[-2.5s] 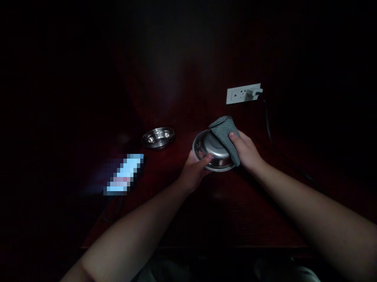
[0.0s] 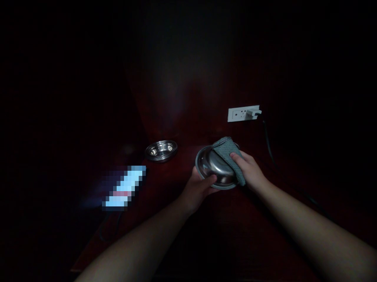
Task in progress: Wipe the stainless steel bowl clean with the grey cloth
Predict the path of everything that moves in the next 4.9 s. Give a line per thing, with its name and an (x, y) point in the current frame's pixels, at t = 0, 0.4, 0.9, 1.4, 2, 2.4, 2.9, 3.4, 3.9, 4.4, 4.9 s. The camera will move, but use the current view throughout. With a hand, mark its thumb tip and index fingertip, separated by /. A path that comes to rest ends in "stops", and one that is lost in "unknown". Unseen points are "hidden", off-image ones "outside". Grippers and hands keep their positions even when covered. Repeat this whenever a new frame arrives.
left hand: (217, 174)/(210, 161) (217, 172)/(211, 160) (206, 162)/(210, 161) (201, 159)/(207, 161) (210, 168)/(210, 164) (213, 170)/(210, 163) (210, 168)/(207, 162) (209, 168)/(207, 161) (208, 167)/(206, 162) stops

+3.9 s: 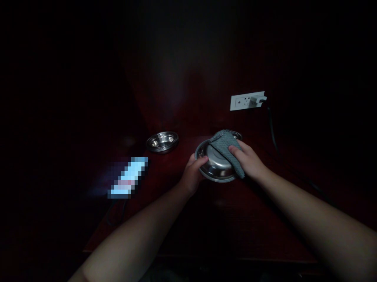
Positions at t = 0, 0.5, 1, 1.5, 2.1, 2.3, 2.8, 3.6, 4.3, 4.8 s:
stainless steel bowl: (218, 161) (218, 161) (218, 162) (219, 164) (220, 168) (220, 168) (219, 161) (218, 161) (220, 166) (221, 167)
right hand: (227, 145)/(224, 145) (227, 146)/(223, 146) (226, 147)/(222, 146) (226, 148)/(222, 148) (223, 152)/(219, 151) (223, 152)/(219, 150) (225, 148)/(222, 142) stops

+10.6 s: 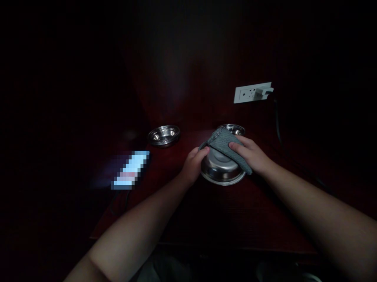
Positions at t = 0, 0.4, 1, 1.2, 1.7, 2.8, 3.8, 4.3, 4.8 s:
stainless steel bowl: (223, 162) (223, 164) (219, 153) (222, 149) (221, 150) (223, 159) (223, 163) stops
grey cloth: (229, 147) (228, 148) (231, 141) (236, 137) (234, 137) (231, 145) (229, 147) stops
left hand: (209, 148)/(211, 152) (209, 148)/(211, 153) (204, 146)/(208, 142) (217, 157)/(212, 143) (214, 150)/(210, 144) (208, 148)/(211, 148) (209, 150)/(212, 150) stops
right hand: (227, 144)/(224, 145) (227, 144)/(223, 144) (231, 139)/(230, 137) (236, 135)/(234, 134) (234, 136)/(233, 137) (229, 141)/(226, 140) (227, 144)/(225, 145) (227, 144)/(223, 145) (225, 144)/(221, 145)

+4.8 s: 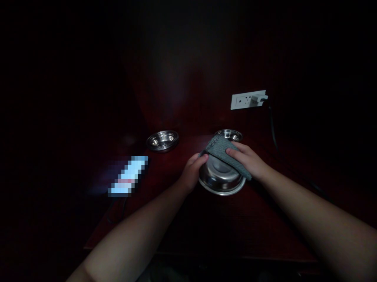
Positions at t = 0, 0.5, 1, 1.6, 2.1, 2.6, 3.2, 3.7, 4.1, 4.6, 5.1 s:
stainless steel bowl: (222, 171) (222, 172) (222, 159) (219, 166) (220, 168) (221, 171) stops
grey cloth: (226, 153) (226, 153) (232, 144) (227, 151) (226, 154) stops
left hand: (209, 156)/(212, 157) (209, 156)/(212, 159) (210, 157)/(213, 152) (207, 155)/(210, 152) (209, 156)/(212, 156) (210, 157)/(212, 157) (211, 158)/(214, 158) (211, 156)/(215, 158) (207, 155)/(210, 156) (204, 150)/(213, 154) (204, 151)/(212, 153)
right hand: (223, 150)/(220, 150) (223, 151)/(220, 152) (232, 141)/(231, 142) (225, 149)/(221, 147) (224, 151)/(220, 148) (223, 153)/(221, 152) (224, 153)/(221, 153) (224, 152)/(220, 147) (224, 152)/(218, 147) (223, 153)/(219, 154) (225, 151)/(221, 152)

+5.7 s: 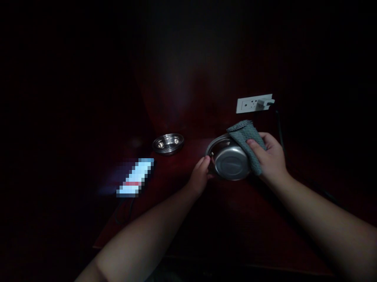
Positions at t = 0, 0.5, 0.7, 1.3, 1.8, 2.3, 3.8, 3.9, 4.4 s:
stainless steel bowl: (230, 157) (229, 159) (229, 158) (223, 165) (226, 165) (226, 164) (218, 156) (218, 153) hidden
grey cloth: (248, 142) (246, 141) (247, 142) (240, 159) (257, 139) (268, 149) (249, 155) (249, 158) (249, 158)
small stainless steel bowl: (235, 140) (235, 140) (235, 140) (235, 140) (235, 140) (235, 140) (241, 133) (240, 136) (242, 138)
left hand: (209, 155)/(215, 160) (217, 160)/(216, 160) (213, 157)/(216, 156) (197, 153)/(231, 167) (211, 166)/(221, 162) (212, 166)/(214, 160) (211, 153)/(206, 149) (212, 151)/(207, 146) unknown
right hand: (247, 139)/(250, 140) (245, 139)/(244, 145) (245, 141)/(244, 146) (241, 160)/(242, 161) (261, 138)/(255, 143) (273, 142)/(266, 144) (250, 145)/(245, 142) stops

